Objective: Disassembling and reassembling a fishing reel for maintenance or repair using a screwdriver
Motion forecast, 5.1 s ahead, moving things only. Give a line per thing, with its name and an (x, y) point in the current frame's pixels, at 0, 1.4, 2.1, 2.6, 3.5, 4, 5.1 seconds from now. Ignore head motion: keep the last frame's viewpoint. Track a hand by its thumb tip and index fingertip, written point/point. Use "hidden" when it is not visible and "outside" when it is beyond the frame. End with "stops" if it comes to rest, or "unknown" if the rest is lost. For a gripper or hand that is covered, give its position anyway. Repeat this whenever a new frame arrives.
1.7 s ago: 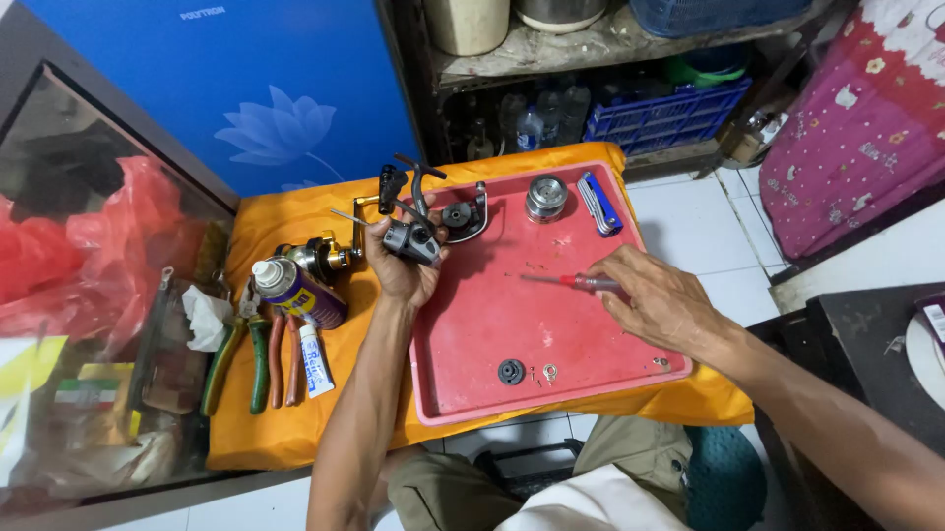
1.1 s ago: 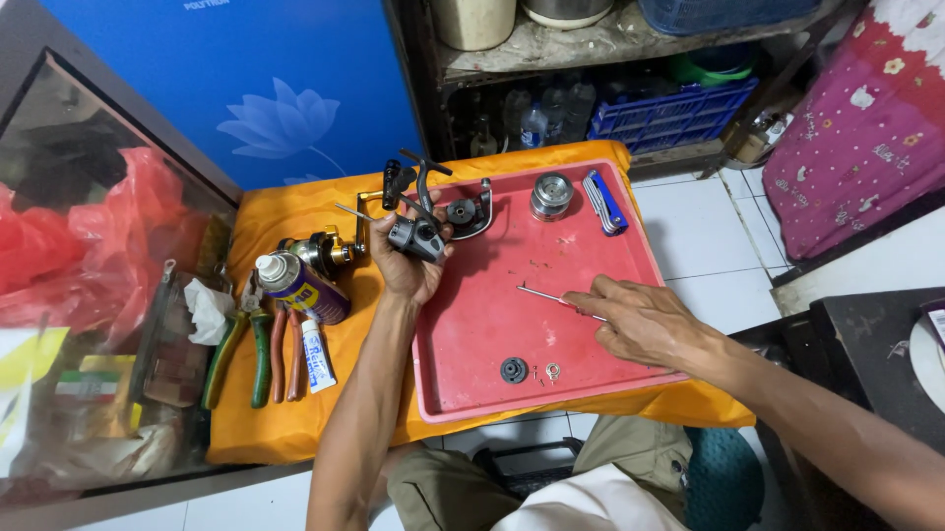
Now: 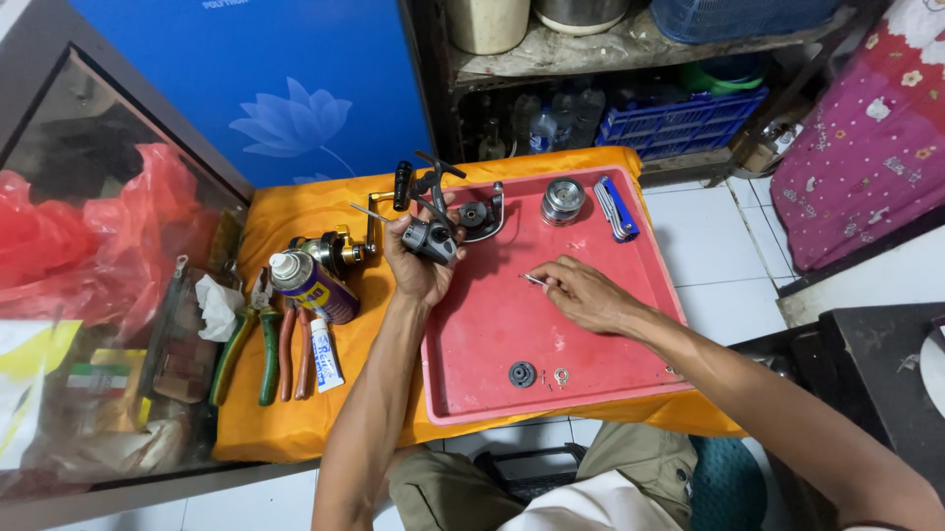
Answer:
gray and black spinning reel body: (431, 239) (432, 240) (445, 252) (452, 256) (437, 249) (445, 251) (428, 231)
small crumpled tissue wad: hidden (543, 267) hidden hidden (486, 244) (492, 245) (438, 260)
left hand: (404, 217)/(451, 195) (404, 217)/(451, 195) (414, 222)/(484, 212) (423, 224)/(498, 225) (395, 221)/(474, 191) (423, 227)/(464, 199) (397, 212)/(412, 190)
right hand: (551, 292)/(533, 279) (539, 273)/(532, 279) (551, 283)/(540, 250) (513, 290)/(502, 256) (500, 253)/(488, 240) (472, 245)/(460, 227) (443, 269)/(435, 264)

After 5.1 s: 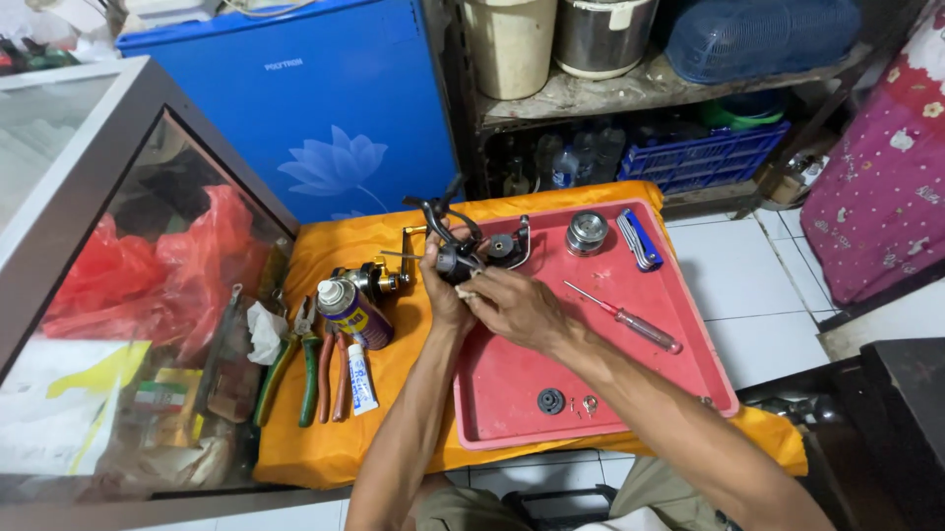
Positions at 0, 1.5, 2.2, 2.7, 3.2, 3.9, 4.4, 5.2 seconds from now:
small crumpled tissue wad: (467, 289) (452, 271) (475, 241) hidden hidden hidden hidden hidden
left hand: (428, 246)/(442, 225) (421, 240)/(463, 238) (410, 239)/(454, 225) (418, 246)/(451, 238) (420, 248)/(458, 243) (411, 254)/(466, 218) (416, 252)/(465, 211) (415, 245)/(471, 222)
right hand: (471, 297)/(464, 293) (459, 268)/(455, 262) (485, 257)/(478, 247) (458, 288)/(453, 264) (456, 276)/(451, 261) (469, 296)/(461, 272) (462, 298)/(474, 244) (462, 301)/(467, 260)

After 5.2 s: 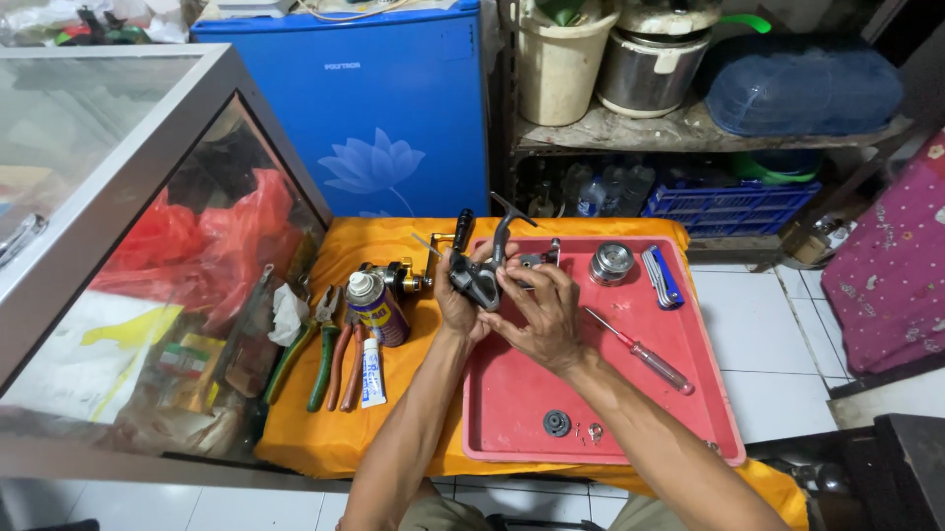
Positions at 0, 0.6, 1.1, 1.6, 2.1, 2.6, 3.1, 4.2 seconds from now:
gray and black spinning reel body: (477, 282) (471, 283) (477, 285) (480, 283) (482, 282) (480, 280) (487, 289) (472, 312)
left hand: (445, 252)/(502, 237) (441, 253)/(497, 244) (448, 255)/(505, 246) (448, 245)/(501, 226) (452, 251)/(502, 226) (448, 251)/(496, 230) (452, 258)/(484, 270) (421, 287)/(457, 294)
right hand: (484, 312)/(496, 273) (531, 279)/(533, 260) (532, 297)/(534, 286) (510, 293)/(500, 253) (506, 305)/(500, 291) (507, 291)/(500, 278) (515, 291)/(501, 284) (517, 307)/(508, 289)

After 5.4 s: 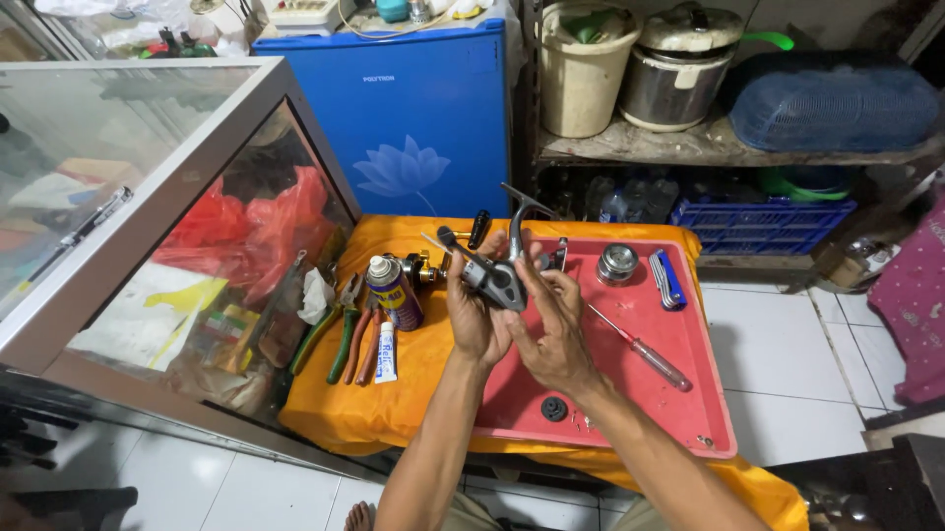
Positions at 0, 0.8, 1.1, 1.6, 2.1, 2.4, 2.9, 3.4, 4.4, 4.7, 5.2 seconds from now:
gray and black spinning reel body: (496, 282) (499, 278) (491, 285) (485, 291) (490, 285) (484, 290) (485, 305) (491, 313) (485, 311) (487, 308) (512, 308)
small crumpled tissue wad: hidden hidden hidden hidden (493, 313) (508, 316) (516, 293) hidden hidden hidden hidden
left hand: (457, 250)/(503, 230) (461, 259)/(503, 250) (451, 260)/(497, 247) (439, 270)/(490, 252) (462, 272)/(491, 255) (447, 275)/(477, 253) (443, 284)/(482, 287) (453, 289)/(488, 294) (464, 280)/(504, 268) (464, 275)/(506, 262) (492, 282)/(510, 252)
right hand: (509, 316)/(518, 267) (517, 300)/(497, 305) (496, 308)/(533, 252) (516, 302)/(515, 290) (508, 315)/(486, 298) (519, 327)/(503, 315) (524, 302)/(512, 293) (521, 323)/(518, 313) (494, 367)/(500, 295) (498, 365)/(504, 301) (501, 335)/(518, 297)

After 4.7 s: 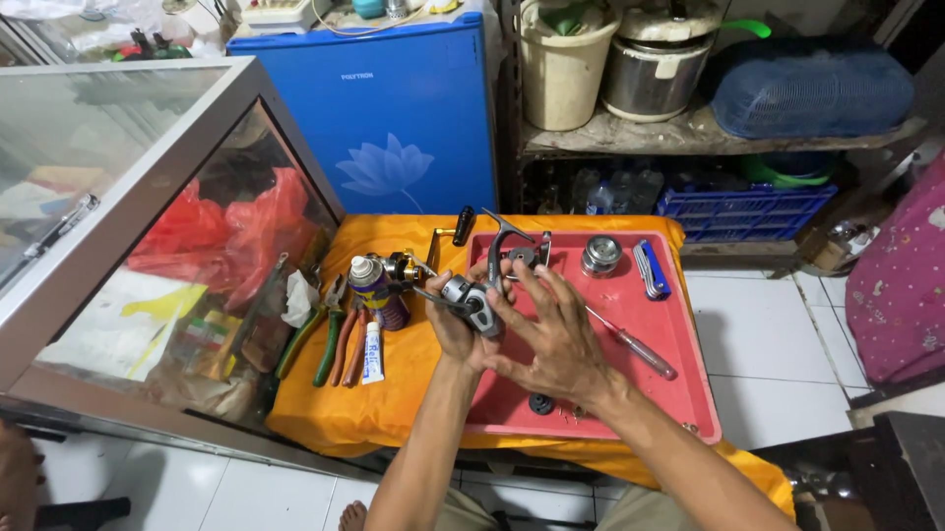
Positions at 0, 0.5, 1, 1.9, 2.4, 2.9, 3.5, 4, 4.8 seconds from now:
gray and black spinning reel body: (472, 304) (497, 303) (494, 299) (476, 280) (493, 266) (488, 268) stops
left hand: (448, 271)/(490, 257) (475, 277)/(493, 246) (467, 271)/(513, 250) (460, 240)/(487, 256) (477, 232)/(503, 245) (466, 229)/(499, 249) (459, 233)/(494, 251) (458, 238)/(496, 253) (463, 238)/(501, 257)
right hand: (483, 360)/(487, 296) (487, 330)/(503, 291) (490, 321)/(509, 289) (562, 325)/(557, 319) (552, 328)/(550, 325) (551, 333)/(544, 328) (563, 314)/(552, 305) (554, 330)/(549, 328) (553, 315)/(541, 310)

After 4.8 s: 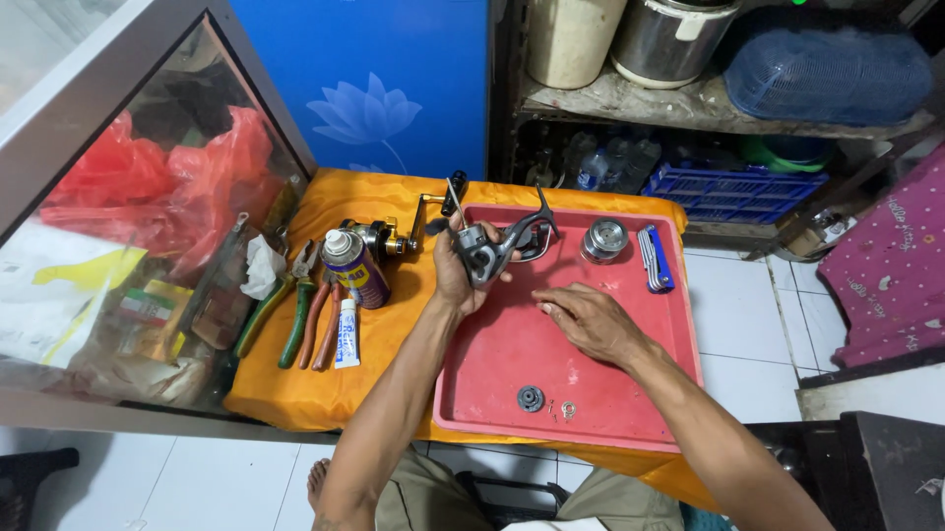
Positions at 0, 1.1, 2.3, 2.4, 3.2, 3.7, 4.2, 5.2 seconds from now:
gray and black spinning reel body: (481, 255) (502, 281) (519, 293) (517, 296) (519, 282) (523, 282) (508, 283) (515, 296)
small crumpled tissue wad: hidden hidden (558, 291) (557, 295) (564, 303) (539, 310) (563, 297) hidden
left hand: (457, 215)/(498, 239) (465, 234)/(508, 252) (479, 259)/(521, 272) (475, 266)/(518, 278) (474, 248)/(515, 254) (493, 267)/(516, 254) (456, 248)/(507, 249) (465, 248)/(522, 262)
right hand: (551, 308)/(538, 301) (511, 301)/(507, 282) (561, 295)/(563, 285) (559, 299)/(558, 285) (567, 304)/(569, 298) (539, 313)/(538, 302) (574, 310)/(569, 304) (513, 331)/(560, 259)

